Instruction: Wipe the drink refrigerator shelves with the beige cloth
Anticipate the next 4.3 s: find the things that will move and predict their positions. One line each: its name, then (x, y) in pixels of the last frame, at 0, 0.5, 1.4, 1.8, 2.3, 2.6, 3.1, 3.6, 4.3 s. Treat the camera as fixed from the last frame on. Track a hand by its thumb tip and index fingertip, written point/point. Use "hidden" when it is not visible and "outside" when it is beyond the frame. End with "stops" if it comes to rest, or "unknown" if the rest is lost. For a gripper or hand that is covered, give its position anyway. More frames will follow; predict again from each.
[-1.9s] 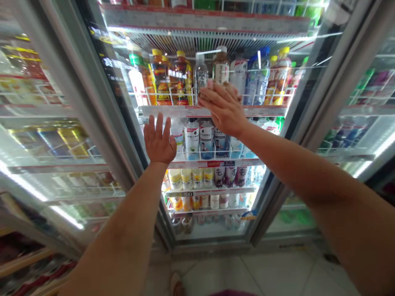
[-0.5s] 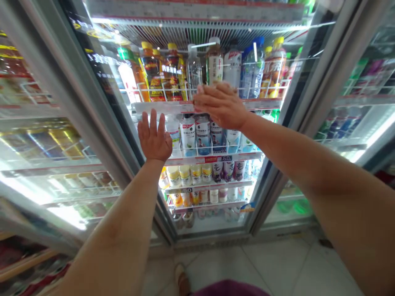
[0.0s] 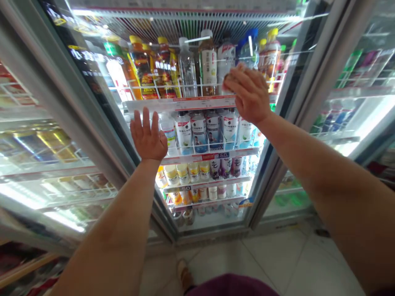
beige patterned cloth: (238, 80) (253, 76) (243, 102) (223, 145) (207, 119) (196, 116) (192, 102) (205, 79) (217, 111)
left hand: (164, 130)/(155, 113) (164, 129)/(155, 113) (165, 130)/(156, 113) (163, 131)/(157, 112) (180, 136)/(174, 117) (203, 136)/(211, 119) (199, 117)/(203, 100) (204, 101)/(211, 89) (213, 120)/(217, 113)
right hand: (234, 98)/(222, 86) (253, 94)/(247, 72) (233, 116)/(223, 103) (224, 153)/(210, 153) (204, 129)/(185, 118) (206, 124)/(198, 107) (257, 101)/(263, 81) (258, 104)/(263, 83) (259, 103)/(264, 83)

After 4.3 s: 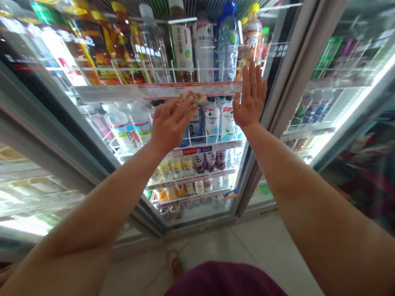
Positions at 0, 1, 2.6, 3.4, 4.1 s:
beige patterned cloth: (190, 101) (202, 108) (191, 90) (178, 111) (167, 129)
left hand: (186, 112)/(192, 104) (198, 115)/(203, 114) (188, 109)/(198, 100) unknown

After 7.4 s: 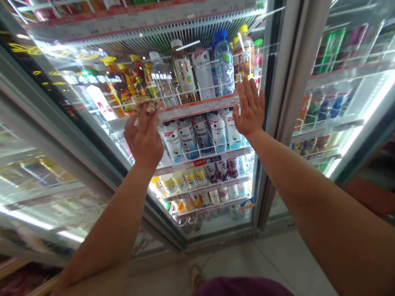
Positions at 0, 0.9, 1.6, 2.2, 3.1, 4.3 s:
beige patterned cloth: (147, 108) (173, 106) (198, 136) (203, 108) (199, 103) (189, 105)
left hand: (160, 133)/(164, 118) (179, 129)/(185, 117) (201, 141)/(194, 122) (162, 150)/(153, 132) (155, 151)/(147, 134) (156, 151)/(147, 134)
right hand: (236, 107)/(236, 84) (237, 107)/(237, 84) (205, 139)/(193, 119) (206, 116)/(192, 111) (199, 121)/(194, 112) (198, 113)/(181, 101)

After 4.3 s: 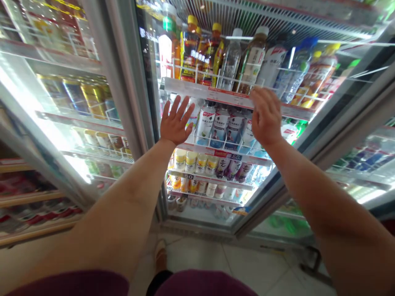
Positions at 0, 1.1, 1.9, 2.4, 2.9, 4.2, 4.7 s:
beige patterned cloth: (258, 95) (241, 96) (269, 61) (245, 84) (255, 75) (233, 99) (229, 100)
right hand: (261, 107)/(253, 88) (245, 110)/(233, 96) (273, 73)/(264, 51) (245, 99)/(235, 85) (255, 90)/(244, 73) (240, 100)/(229, 90) (234, 102)/(221, 94)

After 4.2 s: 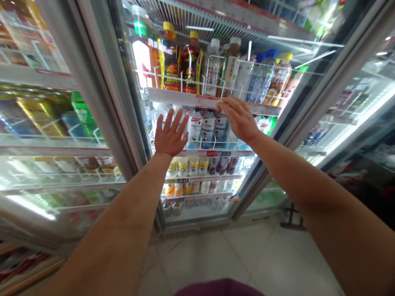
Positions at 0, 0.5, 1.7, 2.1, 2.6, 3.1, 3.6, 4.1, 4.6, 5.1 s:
beige patterned cloth: (223, 107) (220, 108) (210, 121) (207, 116) (201, 120) (205, 107) (210, 67) (217, 73) (222, 105) (239, 103)
right hand: (230, 108)/(219, 99) (225, 109)/(212, 103) (215, 121)/(202, 115) (214, 117)/(202, 110) (205, 121)/(192, 115) (208, 113)/(194, 106) (212, 87)/(198, 69) (219, 90)/(205, 73) (228, 106)/(215, 97) (243, 105)/(232, 97)

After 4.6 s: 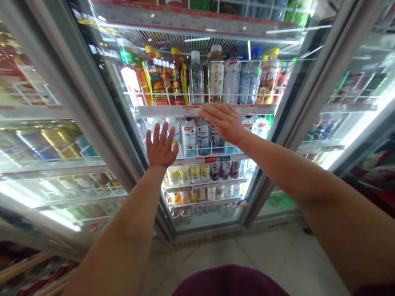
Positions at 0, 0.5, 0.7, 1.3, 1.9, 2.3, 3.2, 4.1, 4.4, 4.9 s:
beige patterned cloth: (206, 113) (223, 108) (242, 83) (251, 110) (264, 105) (276, 107) (253, 93) (187, 95) (170, 112) (161, 132)
left hand: (178, 142)/(174, 127) (177, 143)/(174, 127) (177, 143)/(174, 127) (177, 143)/(173, 127) (177, 143)/(172, 127) (177, 143)/(173, 127) (177, 143)/(174, 127) (177, 143)/(175, 128) (178, 143)/(175, 128) (172, 143)/(163, 128)
right hand: (212, 113)/(198, 106) (228, 110)/(216, 104) (242, 95)/(230, 86) (255, 114)/(246, 102) (262, 119)/(259, 104) (271, 117)/(272, 101) (243, 104)/(237, 90) (193, 109)/(177, 99) (178, 121)/(162, 114) (169, 148)/(159, 130)

